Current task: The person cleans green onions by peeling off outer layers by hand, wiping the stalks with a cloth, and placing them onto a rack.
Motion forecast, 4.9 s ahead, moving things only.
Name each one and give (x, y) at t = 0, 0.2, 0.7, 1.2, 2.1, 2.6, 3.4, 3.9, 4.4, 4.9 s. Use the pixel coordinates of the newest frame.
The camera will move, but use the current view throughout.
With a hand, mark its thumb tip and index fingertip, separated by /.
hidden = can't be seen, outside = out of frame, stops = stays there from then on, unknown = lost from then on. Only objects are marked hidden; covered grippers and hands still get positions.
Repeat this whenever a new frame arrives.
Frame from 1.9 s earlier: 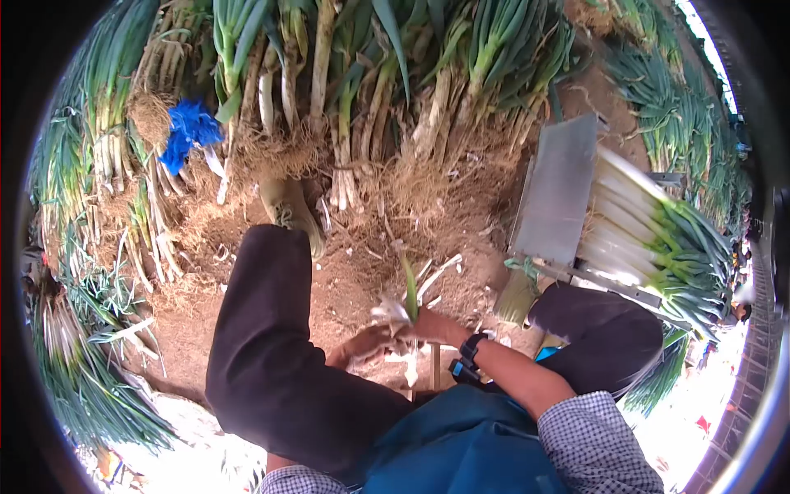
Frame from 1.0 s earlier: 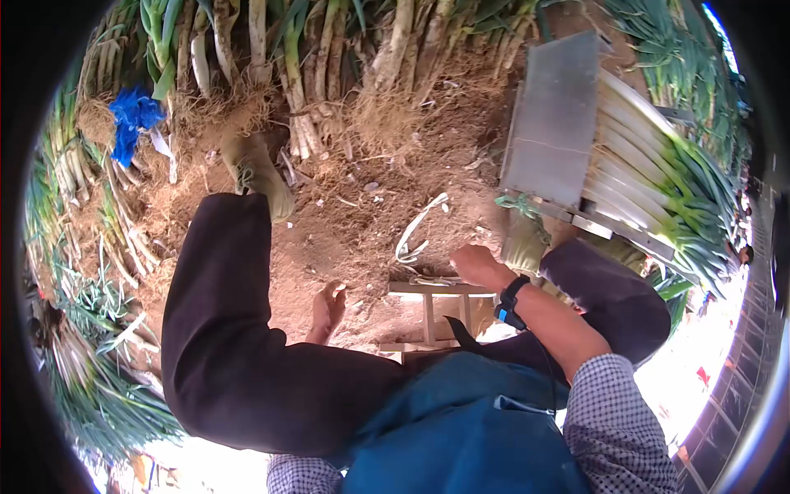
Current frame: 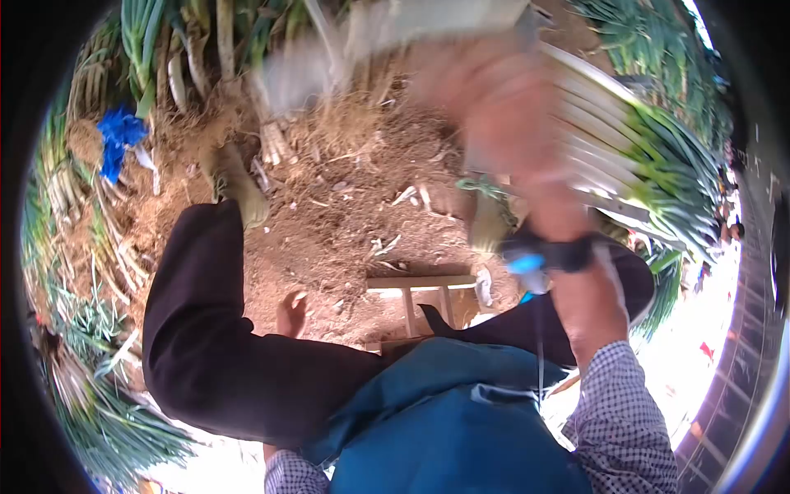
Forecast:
large green onion with long white stalk: hidden hidden hidden (369, 10) (369, 36) outside hidden outside (382, 29) (332, 48)
left hand: (301, 299)/(302, 294) (244, 328)/(244, 323) (155, 153)/(155, 98) (371, 79)/(319, 63) (363, 114)/(342, 124) (262, 53)/(237, 112) unknown

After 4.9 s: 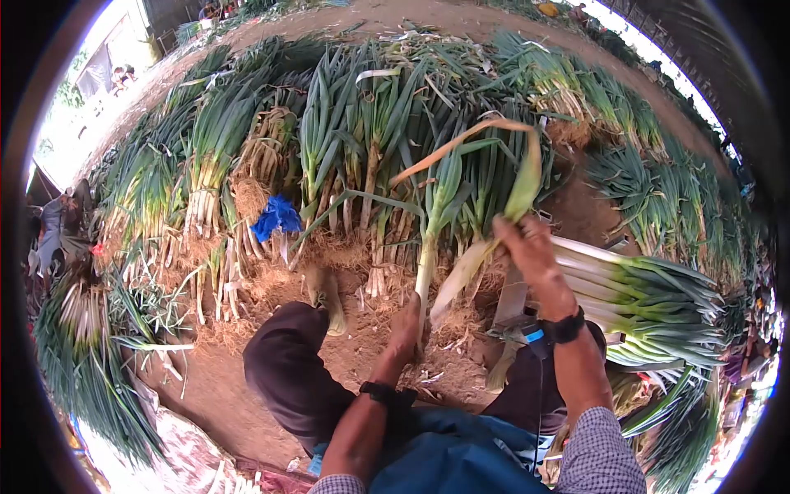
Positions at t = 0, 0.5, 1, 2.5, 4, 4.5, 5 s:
large green onion with long white stalk: (432, 235) (459, 226) (469, 225) (466, 220) (471, 247) (477, 245) (506, 221)
yellowed outer onion leaf: (516, 207) (468, 357) (468, 357) (468, 357) (468, 357) hidden hidden
left hand: (415, 297)/(427, 320) (430, 331)/(430, 345) (455, 253)/(461, 266) (461, 320)/(461, 320) (457, 262)/(458, 247) (440, 282)/(451, 275) (433, 284)/(440, 289)
right hand: (490, 228)/(486, 233) (468, 225)/(459, 228) (481, 220)/(475, 213) (475, 217)/(473, 219) (475, 228)/(473, 225) (513, 212)/(490, 209) (555, 184)/(522, 180)

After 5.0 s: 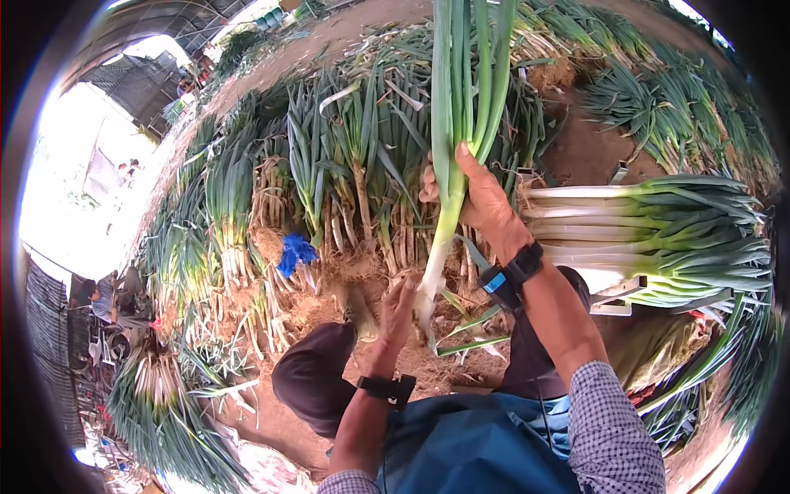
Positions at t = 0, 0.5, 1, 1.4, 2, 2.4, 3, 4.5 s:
large green onion with long white stalk: (453, 198) (480, 180) (525, 149) (505, 140) (492, 154) (501, 150) (488, 162) (496, 177)
left hand: (406, 278)/(419, 279) (422, 313)/(419, 330) (395, 363)/(386, 358) (440, 292)/(430, 286) (401, 319)/(403, 318) (415, 269)/(409, 269) (459, 249)/(453, 248) (439, 261)/(433, 262)
right hand: (457, 148)/(431, 158) (472, 138)/(467, 149) (522, 109)/(520, 118) (517, 104)/(501, 113) (516, 120)/(499, 130) (496, 133)/(501, 128) (480, 141)/(492, 134) (495, 137)/(497, 142)

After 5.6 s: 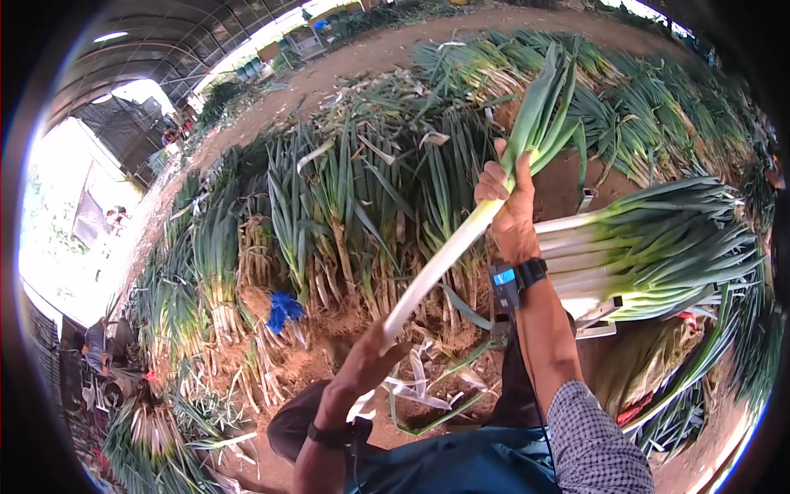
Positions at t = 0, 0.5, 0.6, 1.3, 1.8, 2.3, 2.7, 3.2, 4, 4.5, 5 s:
large green onion with long white stalk: (496, 200) (447, 216) (418, 225) (399, 273) (415, 277) (690, 183) (662, 273) (646, 282) (636, 286) (646, 278) (661, 257)
left hand: (401, 347)/(390, 330) (399, 355)/(393, 349) (386, 353)/(388, 352) (358, 364)/(365, 368) (397, 454)/(387, 427) (489, 326)/(488, 301) (535, 295)/(543, 285) (521, 302)/(519, 302) (532, 314)/(531, 299) (531, 310)/(534, 295) (527, 277)/(525, 266)
right hand: (529, 154)/(498, 143) (444, 217)/(433, 234) (417, 260)/(415, 267) (430, 311)/(436, 319) (426, 249)/(412, 247) (699, 156)/(689, 136) (682, 262)/(685, 251) (665, 288)/(668, 265) (732, 247)/(737, 251) (689, 286)/(698, 260) (674, 275)/(672, 233)

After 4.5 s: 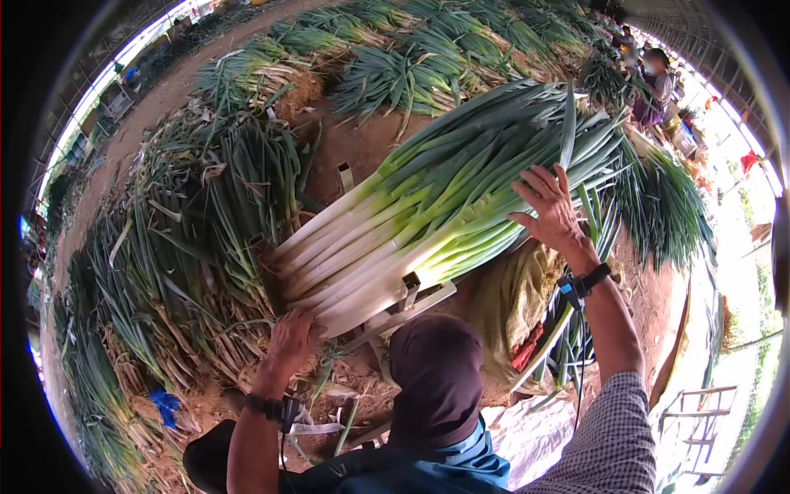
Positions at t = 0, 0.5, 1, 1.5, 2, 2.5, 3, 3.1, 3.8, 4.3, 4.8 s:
large green onion with long white stalk: (451, 231) (451, 206) (478, 190) (661, 93) (544, 123) (466, 215) (434, 247) (446, 244) (432, 235) (519, 208) (748, 226)
left hand: (319, 330)/(316, 313) (285, 306)/(273, 298) (307, 301)/(304, 284) (449, 150)/(451, 113) (323, 237)/(321, 215) (325, 310)/(321, 302) (316, 331)/(304, 325) (322, 324)/(313, 315) (321, 320)/(314, 304) (254, 356)/(237, 309) (572, 408)/(587, 358)
right hand: (515, 218)/(517, 184) (489, 214)/(463, 168) (504, 191)/(496, 170) (664, 97)/(665, 85) (576, 128)/(565, 106) (496, 218)/(484, 189) (473, 239)/(458, 218) (469, 242)/(457, 221) (438, 254)/(435, 234) (522, 200)/(487, 214) (722, 194)/(712, 178)

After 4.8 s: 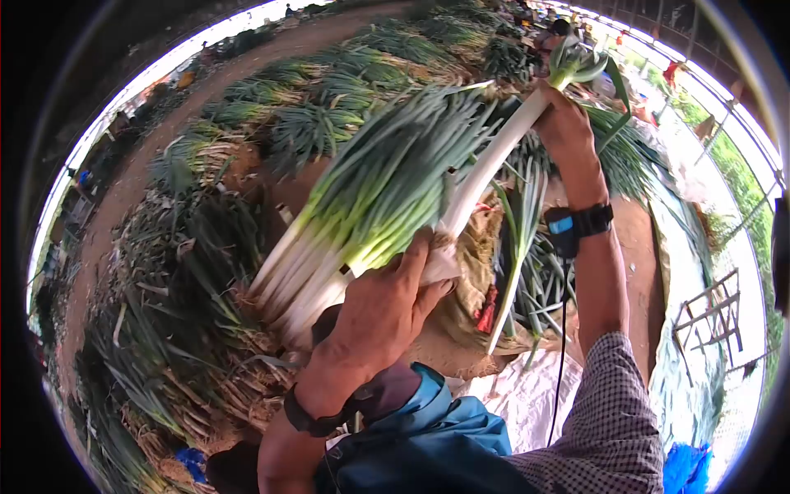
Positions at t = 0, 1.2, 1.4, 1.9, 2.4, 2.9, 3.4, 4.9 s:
green onion with dirty brown stalk: hidden (241, 327) (245, 332) (204, 343) (192, 352) (225, 376) (213, 367) (235, 384)
left hand: (431, 281)/(419, 239) (292, 366)/(279, 372) (293, 371)/(281, 376) (219, 375)/(225, 383) (216, 405)/(221, 398) (281, 446)/(281, 440) (254, 425)/(270, 423) (288, 450)/(284, 451)
right hand: (547, 88)/(537, 83) (512, 340)/(515, 341) (505, 362)/(508, 362) (422, 262)/(424, 257) (214, 392)/(213, 386) (221, 374)/(227, 379) (200, 377)/(209, 364) (223, 371)/(228, 370)

